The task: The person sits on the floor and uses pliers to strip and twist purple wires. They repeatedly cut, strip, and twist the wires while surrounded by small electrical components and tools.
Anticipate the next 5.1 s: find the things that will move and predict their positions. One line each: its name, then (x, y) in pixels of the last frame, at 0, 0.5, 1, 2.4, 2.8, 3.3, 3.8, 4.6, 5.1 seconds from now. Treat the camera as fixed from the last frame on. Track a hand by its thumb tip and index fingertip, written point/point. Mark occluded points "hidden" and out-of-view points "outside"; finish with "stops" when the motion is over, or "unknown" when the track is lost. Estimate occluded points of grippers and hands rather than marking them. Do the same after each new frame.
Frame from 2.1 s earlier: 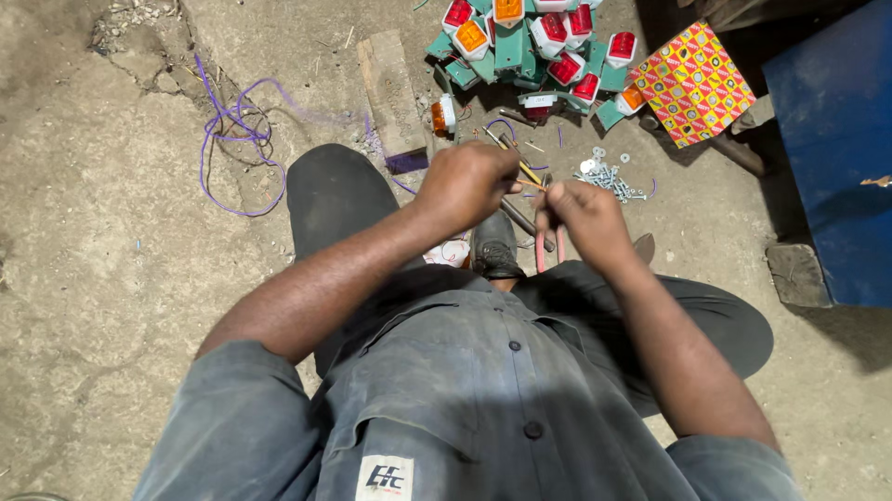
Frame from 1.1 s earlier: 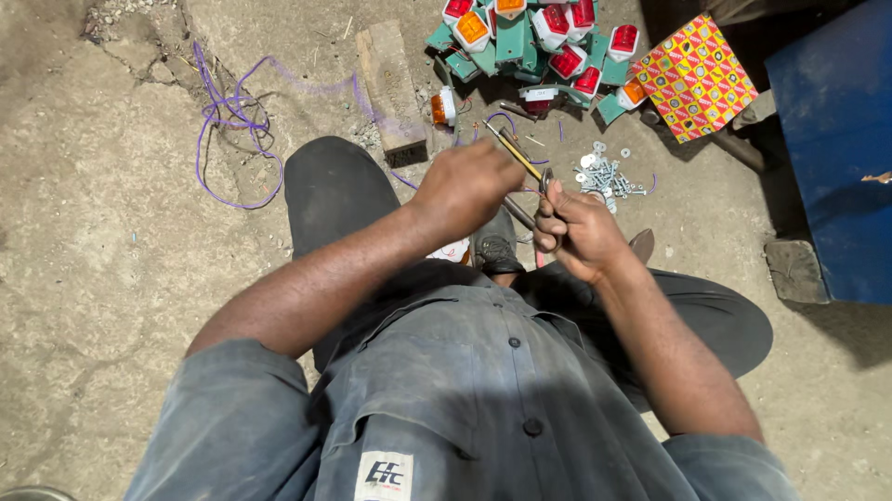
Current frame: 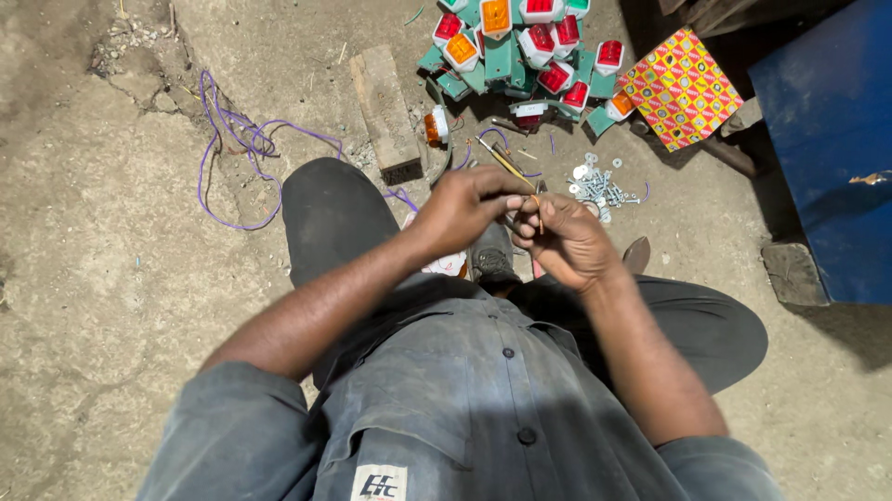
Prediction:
pink-handled pliers: (539, 232) (539, 232) (539, 232) (539, 232) (539, 232) (539, 232) (539, 232) (542, 234) (506, 224)
long purple wire: (255, 139) (269, 134) (277, 131) (288, 130) (284, 129) (278, 125) (277, 126) (258, 131) (268, 135)
left hand: (522, 204)/(528, 188) (499, 228)/(523, 201) (506, 210)/(506, 216) (509, 222)/(510, 216) (499, 238)/(505, 219) (501, 228)/(495, 219) (479, 209)/(476, 200) (450, 167)/(446, 157) (480, 175)/(477, 167)
right hand: (550, 208)/(532, 211) (535, 212)/(520, 211) (512, 224)/(512, 224) (526, 232)/(533, 228) (525, 232)/(529, 224) (512, 228)/(510, 228) (546, 184)/(547, 184) (525, 251)/(526, 257) (514, 290)/(487, 263)

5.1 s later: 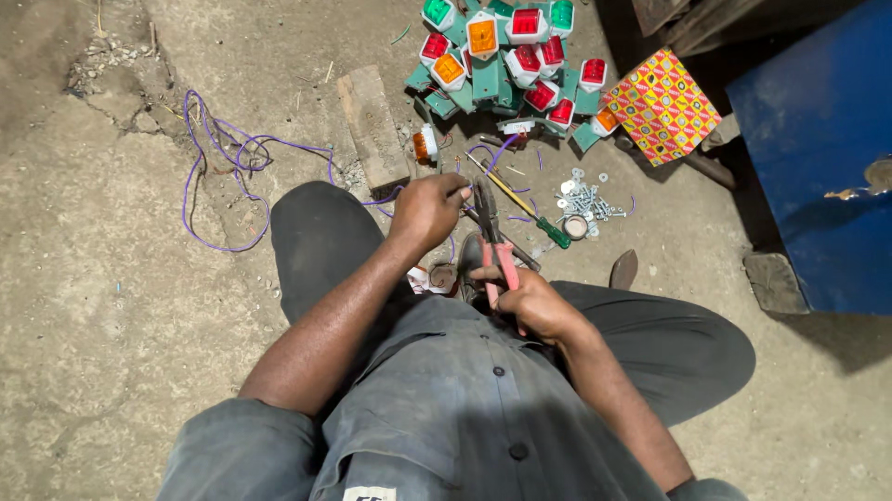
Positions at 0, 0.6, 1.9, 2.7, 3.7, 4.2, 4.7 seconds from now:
pink-handled pliers: (493, 244) (496, 243) (511, 242) (530, 228) (549, 217) (548, 230) (511, 246)
long purple wire: (251, 156) (254, 153) (260, 138) (265, 141) (268, 143) (275, 149) (278, 152)
left hand: (468, 193)/(465, 185) (475, 205)/(467, 201) (473, 205)/(468, 202) (473, 256)/(472, 250) (474, 260)/(473, 250) (461, 217)/(459, 214) (474, 211)/(470, 201)
right hand: (502, 309)/(475, 280) (502, 297)/(486, 274) (500, 276)/(494, 260) (485, 263)/(480, 254) (488, 251)/(486, 245) (501, 280)/(502, 240) (476, 307)/(483, 261)

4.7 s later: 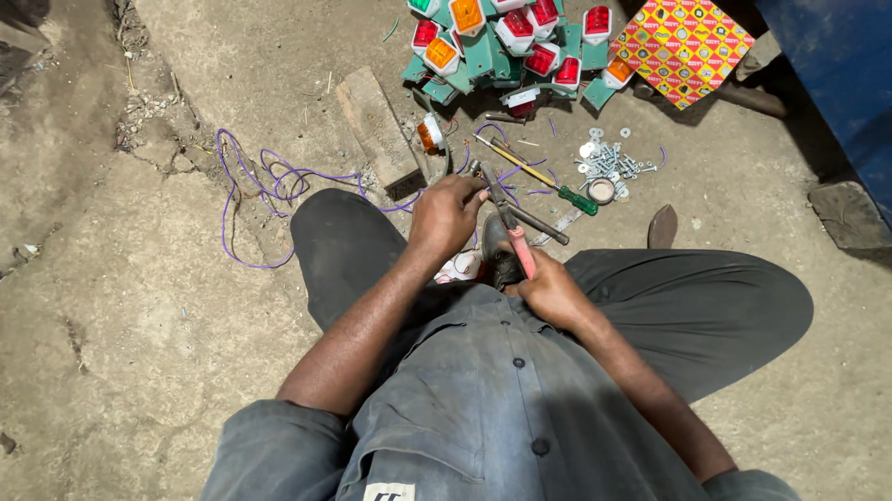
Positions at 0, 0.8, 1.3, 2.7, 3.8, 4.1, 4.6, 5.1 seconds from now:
long purple wire: (287, 181) (290, 185) (285, 182) (288, 192) (248, 230) (244, 227) (240, 224) (220, 245)
left hand: (485, 196)/(479, 187) (476, 197)/(473, 194) (479, 215)/(467, 215) (447, 164)/(449, 182) (487, 191)/(487, 183) (490, 188)/(488, 183) (512, 195)/(508, 185) (494, 180)/(502, 165)
right hand: (506, 292)/(506, 244) (513, 292)/(492, 253) (524, 271)/(512, 255) (505, 197)/(503, 166) (519, 203)/(519, 179) (527, 177)/(545, 190) (551, 188)/(566, 199) (540, 153)/(530, 170)

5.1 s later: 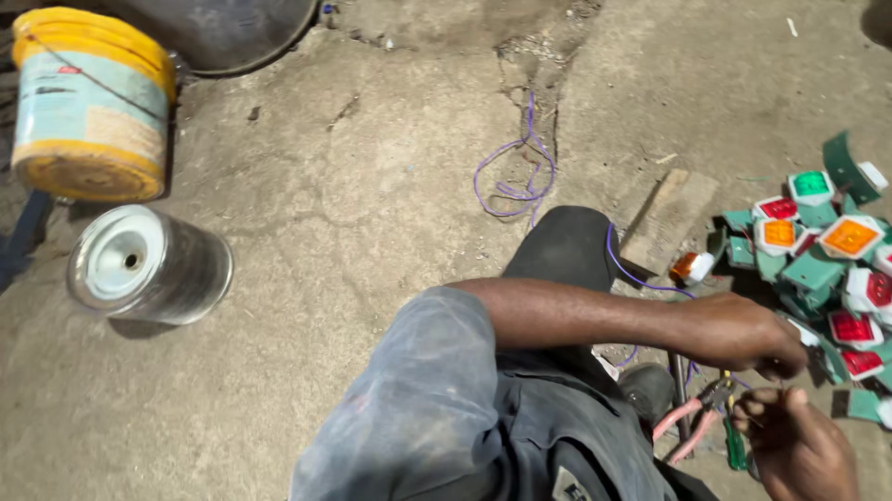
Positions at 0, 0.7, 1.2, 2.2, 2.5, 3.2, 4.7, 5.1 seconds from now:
long purple wire: (523, 174) (523, 180) (515, 173) (621, 216) (607, 194) (490, 134) (608, 169) (605, 171)
left hand: (757, 374)/(781, 375) (771, 369)/(807, 348) (747, 346)/(759, 337) (737, 275)/(756, 237) (656, 212)/(668, 172) (657, 215)/(668, 185) (749, 343)/(735, 339) (724, 322)/(723, 322)
right hand: (799, 401)/(772, 399) (793, 364)/(775, 348) (762, 346)/(747, 340) (731, 232)/(731, 229) (662, 148)/(659, 145) (637, 183)/(626, 180) (771, 344)/(779, 339) (823, 356)/(813, 361)

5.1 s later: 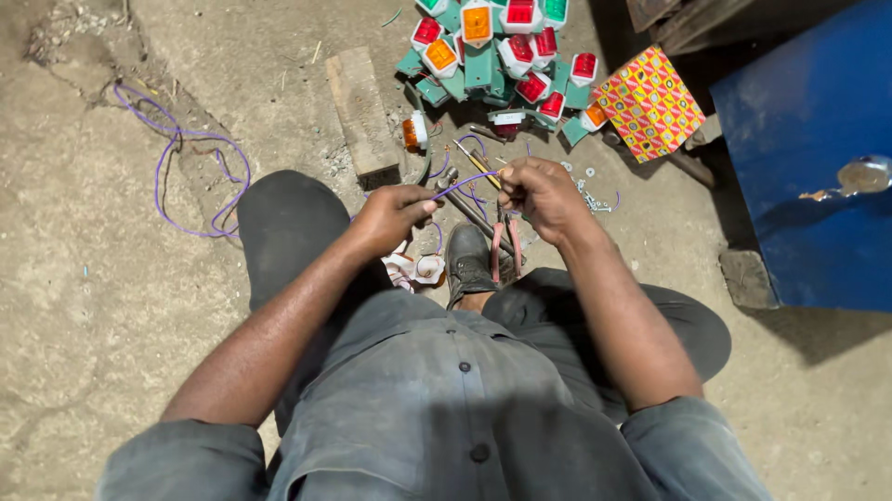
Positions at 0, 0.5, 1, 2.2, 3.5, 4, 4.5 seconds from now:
pink-handled pliers: (505, 232) (497, 234) (507, 226) (459, 240) (466, 252) (466, 250) (471, 239)
left hand: (436, 206)/(438, 201) (419, 174)/(425, 177) (407, 170)/(415, 170) (433, 207)/(428, 205) (444, 214)/(439, 215) (443, 208)/(441, 213) (448, 206)/(452, 210)
right hand: (509, 174)/(507, 182) (475, 256)/(500, 238) (495, 234)/(497, 242) (478, 287)/(454, 257) (471, 306)/(447, 274) (471, 307)/(443, 275) (459, 264)/(476, 244)

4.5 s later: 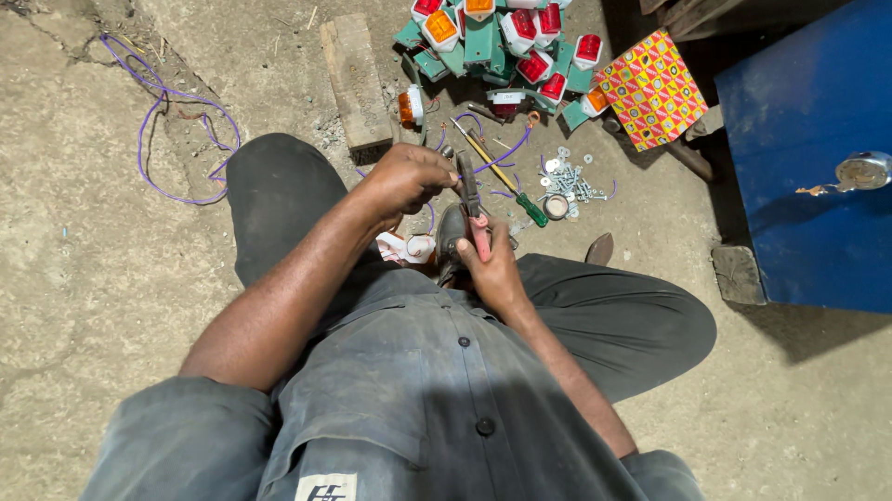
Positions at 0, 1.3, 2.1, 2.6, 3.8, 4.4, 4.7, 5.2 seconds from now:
pink-handled pliers: (475, 217) (488, 188) (522, 177) (466, 211) (467, 209) (459, 185) (458, 182) (481, 187)
long purple wire: (188, 125) (191, 94) (203, 82) (207, 91) (203, 83) (192, 95) (194, 92) (182, 83)
left hand: (452, 181)/(456, 185) (435, 200)/(441, 208) (455, 210)/(459, 201) (439, 156)/(440, 144) (450, 167)/(447, 169) (462, 168)/(449, 156) (465, 150)/(440, 142) (427, 138)/(417, 134)
right hand: (461, 243)/(479, 223) (464, 239)/(457, 205) (484, 205)/(480, 191) (462, 266)/(447, 224) (469, 252)/(454, 220) (456, 246)/(441, 224) (440, 232)/(422, 201) (474, 195)/(480, 184)

